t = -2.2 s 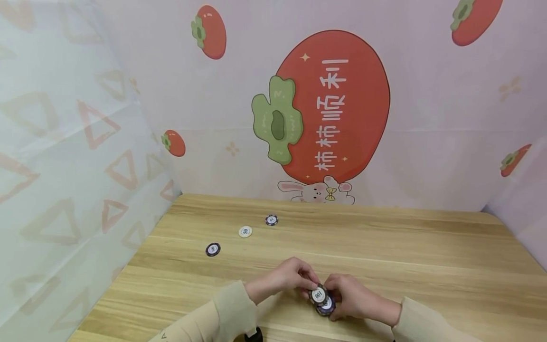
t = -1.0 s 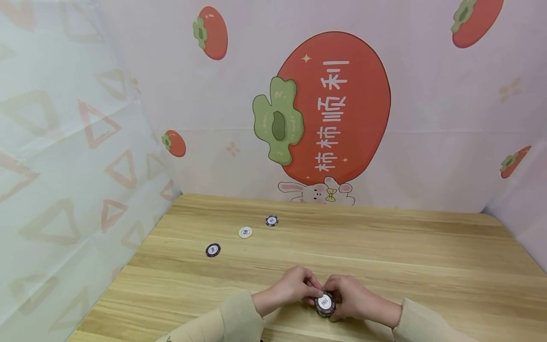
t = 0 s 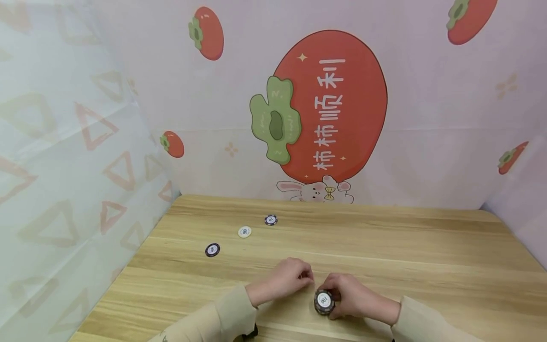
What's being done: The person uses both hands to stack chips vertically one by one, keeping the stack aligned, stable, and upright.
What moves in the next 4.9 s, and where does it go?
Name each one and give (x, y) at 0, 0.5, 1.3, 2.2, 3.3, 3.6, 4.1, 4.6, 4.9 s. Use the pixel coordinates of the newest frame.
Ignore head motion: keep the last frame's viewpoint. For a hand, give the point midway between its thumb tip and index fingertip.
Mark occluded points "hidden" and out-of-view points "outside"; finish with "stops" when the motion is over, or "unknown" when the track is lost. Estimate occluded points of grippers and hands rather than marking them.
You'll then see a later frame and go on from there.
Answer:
dark purple poker chip: (212, 250) (212, 250) hidden (215, 248) (223, 253) (235, 254) (257, 263) (277, 273) (289, 278)
left hand: (309, 285) (283, 259) (237, 243) (206, 250) (218, 251) (232, 253) (253, 262) (273, 272) (286, 276)

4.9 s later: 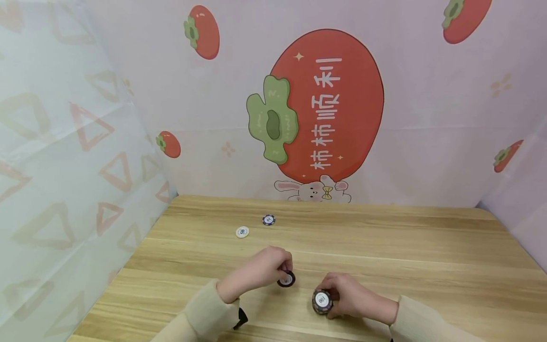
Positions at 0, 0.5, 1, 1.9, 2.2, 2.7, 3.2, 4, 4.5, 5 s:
dark purple poker chip: (286, 278) (302, 283) (313, 290) (322, 299) stops
left hand: (283, 276) (299, 280) (307, 287) (315, 295) (315, 296) (307, 284) (278, 259) (250, 233) (243, 233) (240, 234)

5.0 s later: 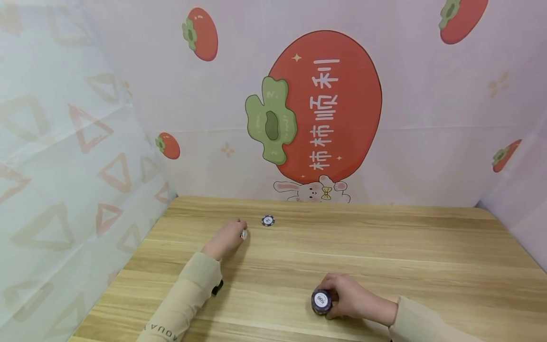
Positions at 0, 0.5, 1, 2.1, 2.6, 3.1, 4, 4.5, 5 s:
white 50 poker chip: (244, 234) (242, 236) (249, 242) (287, 264) (301, 285) (311, 289) (319, 298) stops
left hand: (239, 235) (237, 234) (246, 241) (284, 266) (301, 282) (306, 285) (311, 296) (311, 289) (293, 254)

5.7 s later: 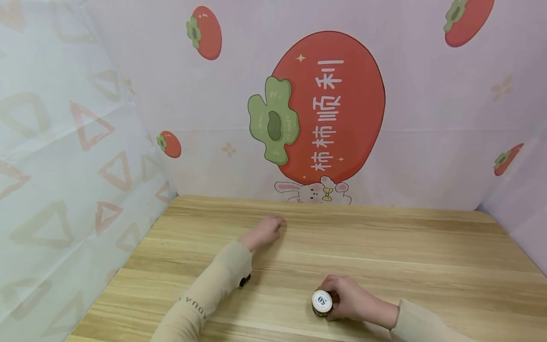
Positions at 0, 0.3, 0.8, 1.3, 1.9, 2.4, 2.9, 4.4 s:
blue and white poker chip: (270, 222) (270, 223) (271, 224) (269, 225) (272, 228) (278, 236) (289, 248) (314, 290)
left hand: (277, 228) (271, 226) (265, 224) (263, 227) (266, 228) (274, 236) (286, 247) (309, 286)

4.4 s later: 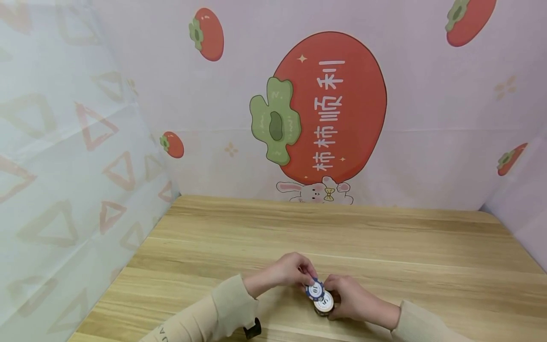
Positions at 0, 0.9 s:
blue and white poker chip: (315, 290) (323, 299)
left hand: (311, 285) (317, 294)

